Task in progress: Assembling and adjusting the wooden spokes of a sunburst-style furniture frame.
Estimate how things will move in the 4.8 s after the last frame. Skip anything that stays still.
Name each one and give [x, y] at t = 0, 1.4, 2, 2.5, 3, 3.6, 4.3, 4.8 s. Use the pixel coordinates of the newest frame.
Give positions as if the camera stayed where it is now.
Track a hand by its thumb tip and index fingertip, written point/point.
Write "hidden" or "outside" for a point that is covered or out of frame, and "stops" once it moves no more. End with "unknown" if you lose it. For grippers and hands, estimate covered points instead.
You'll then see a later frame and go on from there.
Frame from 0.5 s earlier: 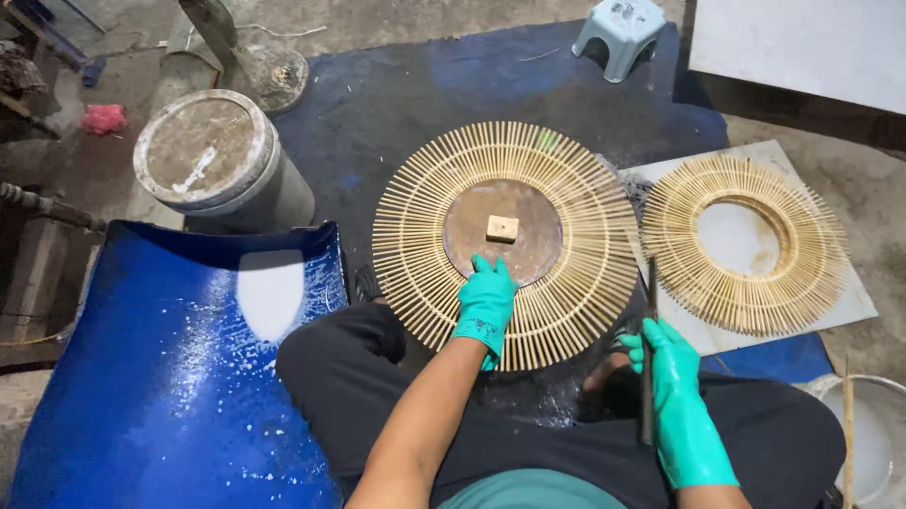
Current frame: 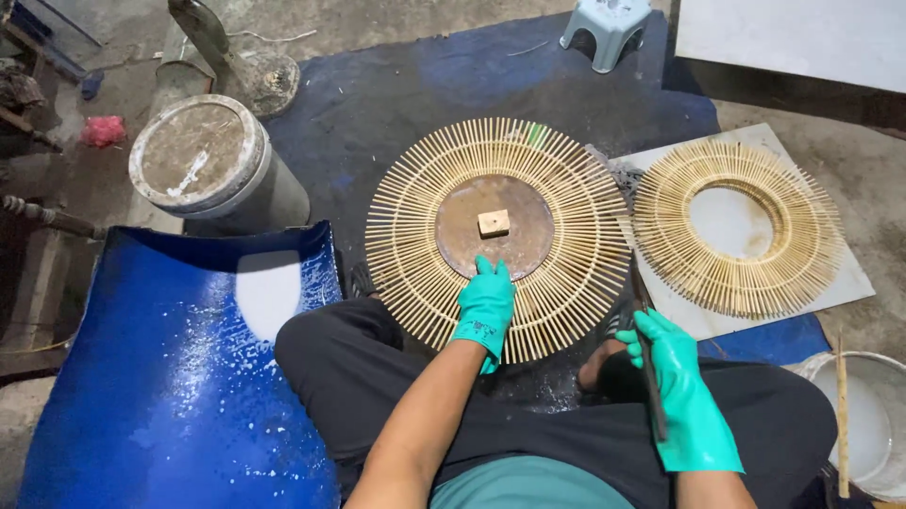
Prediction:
sunburst ring of wooden spokes: [497, 236] [504, 236] [505, 232] [503, 233] [514, 235] [511, 252] [562, 191] [685, 219]
long dark flat metal tool: [650, 370] [655, 377] [646, 377] [645, 350] [626, 173] [594, 184] [859, 498] [844, 442]
round brown turntable mold with wooden center block: [494, 226] [503, 227] [504, 221] [500, 223] [511, 239] stops
left hand: [507, 287]/[499, 261] [499, 278]/[489, 245] [506, 280]/[489, 247] [490, 272]/[466, 242] [413, 277]/[422, 269] [407, 285]/[417, 277] [413, 278]/[423, 274] [578, 218]/[583, 216]
right hand: [642, 317]/[638, 311] [647, 322]/[640, 320] [642, 329]/[639, 325] [645, 318]/[637, 317] [600, 179]/[605, 170] [560, 210]/[567, 190] [865, 473]/[850, 485] [825, 438]/[820, 454]

